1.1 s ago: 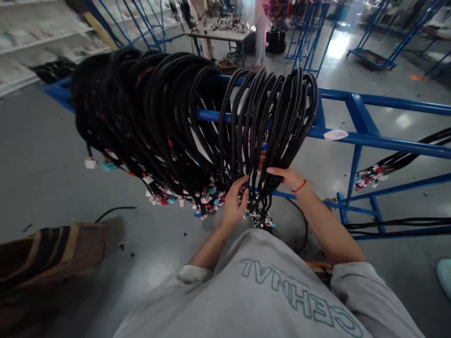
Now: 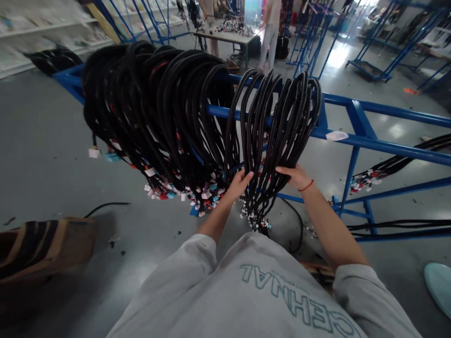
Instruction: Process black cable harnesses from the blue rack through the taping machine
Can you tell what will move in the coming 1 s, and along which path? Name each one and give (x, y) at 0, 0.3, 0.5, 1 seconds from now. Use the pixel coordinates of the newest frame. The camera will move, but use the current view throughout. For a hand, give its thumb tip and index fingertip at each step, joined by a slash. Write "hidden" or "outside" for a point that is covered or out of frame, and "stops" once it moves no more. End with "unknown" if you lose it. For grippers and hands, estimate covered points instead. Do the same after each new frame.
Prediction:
bundle of black cable harnesses: (273, 131) (272, 132) (270, 130) (349, 130)
left hand: (254, 171)/(258, 171) (247, 173)/(238, 160) (245, 159)/(237, 145) (337, 158)/(324, 157)
right hand: (275, 168)/(271, 162) (277, 167)/(276, 163) (286, 174)/(284, 166) (323, 118)/(340, 97)

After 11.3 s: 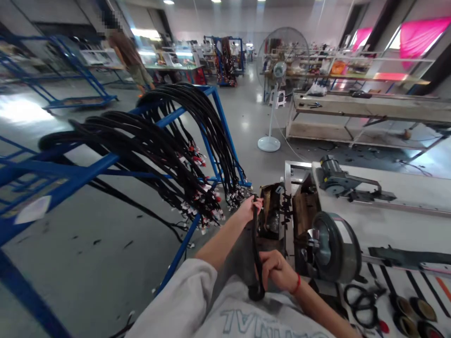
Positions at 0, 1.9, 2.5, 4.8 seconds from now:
black cable harness: (256, 249) (306, 227) (304, 233) (320, 237)
left hand: (254, 192)/(262, 198) (304, 230)/(298, 233) (302, 232)/(298, 238) (324, 245)/(330, 246)

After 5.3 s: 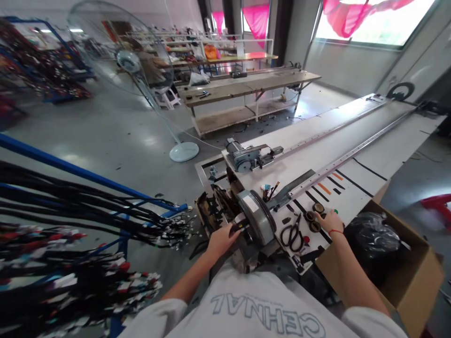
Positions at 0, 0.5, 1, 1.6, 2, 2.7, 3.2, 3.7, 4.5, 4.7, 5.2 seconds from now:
black cable harness: (238, 225) (228, 235) (220, 244) (242, 227) (235, 232) (233, 232) (233, 233) (222, 242) (233, 231) (233, 233) (231, 237)
left hand: (238, 231)/(234, 230) (219, 247)/(219, 250) (186, 283)/(175, 292) (237, 231)/(234, 238) (233, 231)/(231, 238) (225, 238)/(221, 246) (227, 237)/(225, 247) (208, 270)/(198, 274) (219, 245)/(218, 253) (222, 244)/(221, 253) (217, 256)/(214, 259)
right hand: (317, 210)/(326, 211) (322, 208)/(331, 209) (323, 215)/(332, 212) (311, 236)/(322, 253) stops

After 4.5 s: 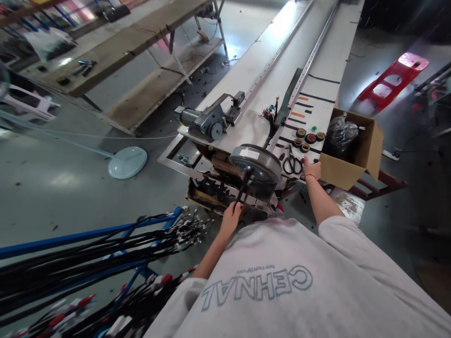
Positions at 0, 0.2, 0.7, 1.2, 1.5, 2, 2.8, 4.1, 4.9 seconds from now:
black cable harness: (244, 188) (245, 189) (243, 195) (240, 195) (243, 191) (245, 187) (245, 180) (268, 140) (258, 176)
black scissors: (292, 162) (292, 162) (292, 162) (292, 162) (292, 162) (292, 162) (292, 162) (255, 188) (288, 165)
left hand: (240, 204)/(242, 210) (241, 202)/(244, 209) (242, 214)/(240, 218) (229, 234)/(225, 244) (232, 223)/(234, 229) (242, 202)/(243, 211) (242, 183)/(243, 181) (230, 169)/(221, 164) (259, 174)/(257, 181)
right hand: (304, 157)/(314, 163) (305, 156)/(314, 164) (304, 157)/(315, 163) (304, 157)/(314, 164) (304, 158)/(314, 164) (304, 158)/(313, 164) (233, 145)/(243, 150) (248, 176)/(254, 195) (289, 161)/(293, 163)

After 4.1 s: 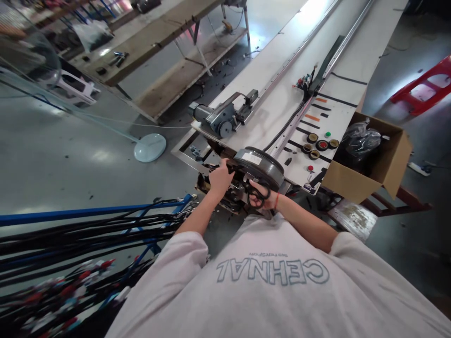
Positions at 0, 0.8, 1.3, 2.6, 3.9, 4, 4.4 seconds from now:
black cable harness: (275, 143) (260, 180) (275, 156) (270, 154) (246, 180) (246, 184) (245, 190)
black scissors: (254, 192) (293, 171) stops
left hand: (233, 169)/(225, 163) (260, 178)/(258, 185) (257, 184)/(257, 187) (246, 196)/(243, 203) (242, 190)/(244, 192) (245, 193)/(247, 196) (247, 194)/(248, 196)
right hand: (250, 178)/(253, 198) (295, 167)/(300, 169) (314, 142)/(325, 136) (313, 139)/(319, 129) (252, 179)/(247, 177) (247, 179)/(241, 176) (245, 185)/(243, 186)

